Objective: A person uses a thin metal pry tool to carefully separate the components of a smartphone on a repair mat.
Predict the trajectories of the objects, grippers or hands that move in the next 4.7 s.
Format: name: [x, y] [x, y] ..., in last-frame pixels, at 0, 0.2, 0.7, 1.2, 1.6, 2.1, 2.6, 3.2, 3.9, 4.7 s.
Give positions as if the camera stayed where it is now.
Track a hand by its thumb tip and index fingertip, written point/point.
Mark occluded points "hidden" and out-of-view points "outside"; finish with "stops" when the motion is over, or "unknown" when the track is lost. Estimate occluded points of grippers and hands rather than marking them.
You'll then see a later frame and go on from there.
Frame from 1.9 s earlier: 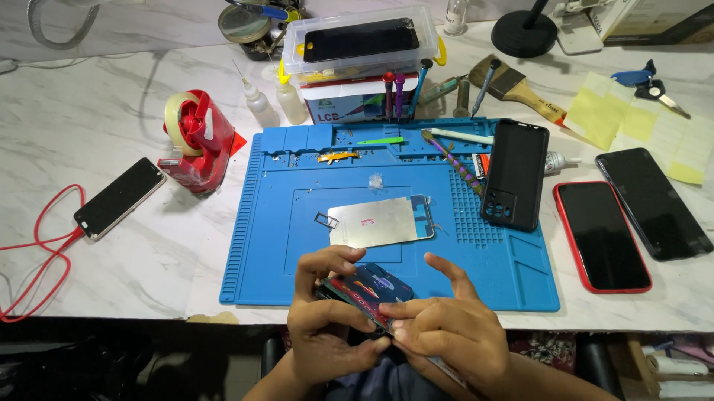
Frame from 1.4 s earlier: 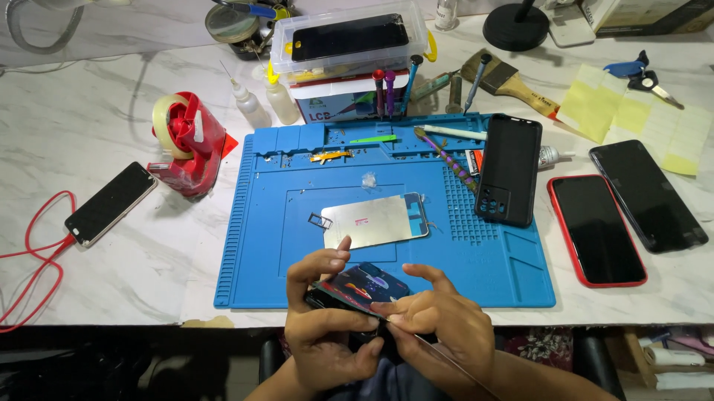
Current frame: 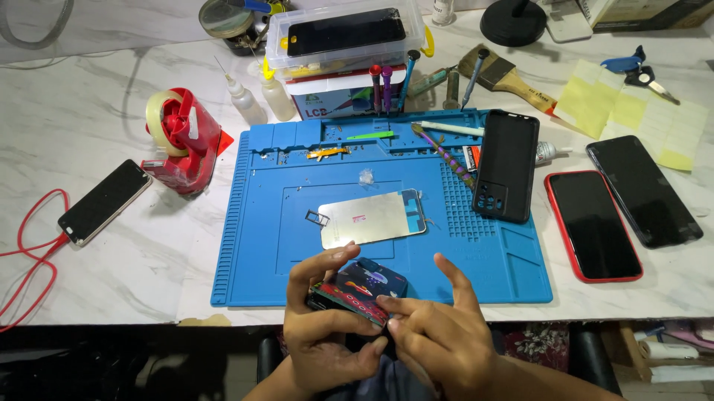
thin flat metal pry tool: [422, 362] [420, 361] [459, 344] [429, 356] [436, 351] [454, 337] [447, 338] [434, 355] [477, 326] [433, 336]
left hand: [381, 337]/[375, 335] [382, 334]/[375, 333] [390, 333]/[382, 312] [389, 334]/[381, 318] [387, 336]/[380, 312] stops
right hand: [393, 328]/[400, 342] [395, 331]/[398, 341] [404, 317]/[403, 324] [402, 332]/[405, 336] [398, 311]/[408, 317] [404, 307]/[409, 311] [406, 314]/[412, 317] [404, 312]/[409, 320] [426, 301]/[426, 302] [403, 297]/[410, 304]

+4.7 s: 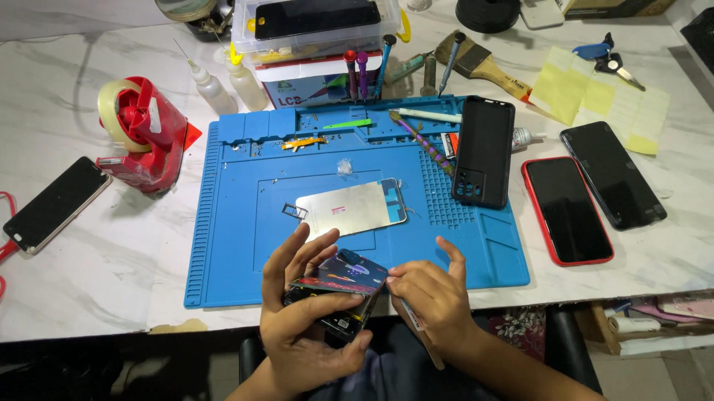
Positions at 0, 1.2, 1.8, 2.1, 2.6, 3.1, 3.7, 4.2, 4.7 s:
smartphone with colorful patterned back cover: [339, 285] [303, 264] [299, 258] [291, 255] [277, 254] [310, 265] [312, 258] [309, 264] [313, 274]
thin flat metal pry tool: [417, 325] [419, 317] [424, 282] [412, 289] [376, 327] [411, 336] [412, 329] [418, 300] [424, 292]
left hand: [369, 328]/[359, 303] [264, 276]/[263, 242] [250, 272]/[255, 232] [233, 258]/[244, 223] [237, 234]/[231, 218] [282, 235]/[267, 217] [296, 241]/[267, 229] [287, 260]/[261, 257] [326, 290]/[303, 274]
right hand: [386, 288]/[393, 294] [376, 284]/[381, 291] [376, 267]/[382, 277] [367, 275]/[374, 282] [342, 296]/[347, 306] [367, 305]/[374, 317] [373, 294]/[377, 306] [373, 280]/[380, 291] [369, 286]/[378, 292]

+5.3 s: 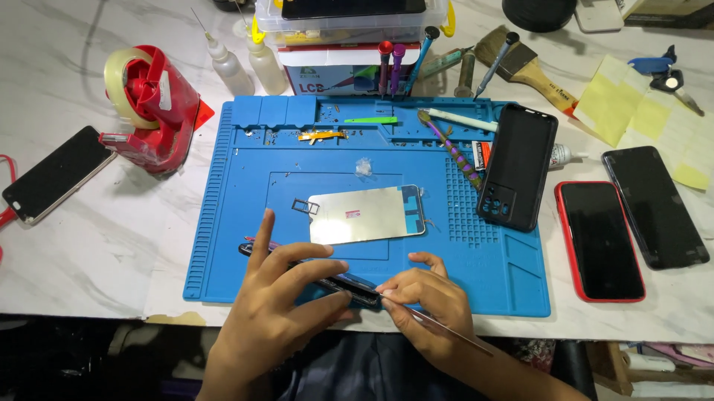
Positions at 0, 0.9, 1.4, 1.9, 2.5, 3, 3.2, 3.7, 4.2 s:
smartphone with colorful patterned back cover: [315, 275] [317, 275] [315, 275] [314, 274] [311, 278] [309, 278] [307, 280] [300, 280] [295, 286]
thin flat metal pry tool: [437, 324] [442, 325] [440, 331] [420, 332] [417, 317] [433, 340] [409, 348] [421, 344] [430, 349]
left hand: [358, 308]/[346, 298] [373, 318]/[353, 302] [373, 321]/[352, 304] [373, 320]/[353, 303] [365, 315]/[348, 311] [361, 308]/[347, 312] [361, 311]/[341, 316] [356, 305]/[332, 318] [356, 312]/[324, 324]
right hand: [385, 301]/[389, 306] [396, 310]/[394, 312] [389, 309]/[392, 316] [384, 294]/[384, 305] [385, 291]/[388, 307] [381, 308]/[387, 321] [375, 309]/[387, 331] [370, 308]/[373, 315] [377, 328]/[377, 329]

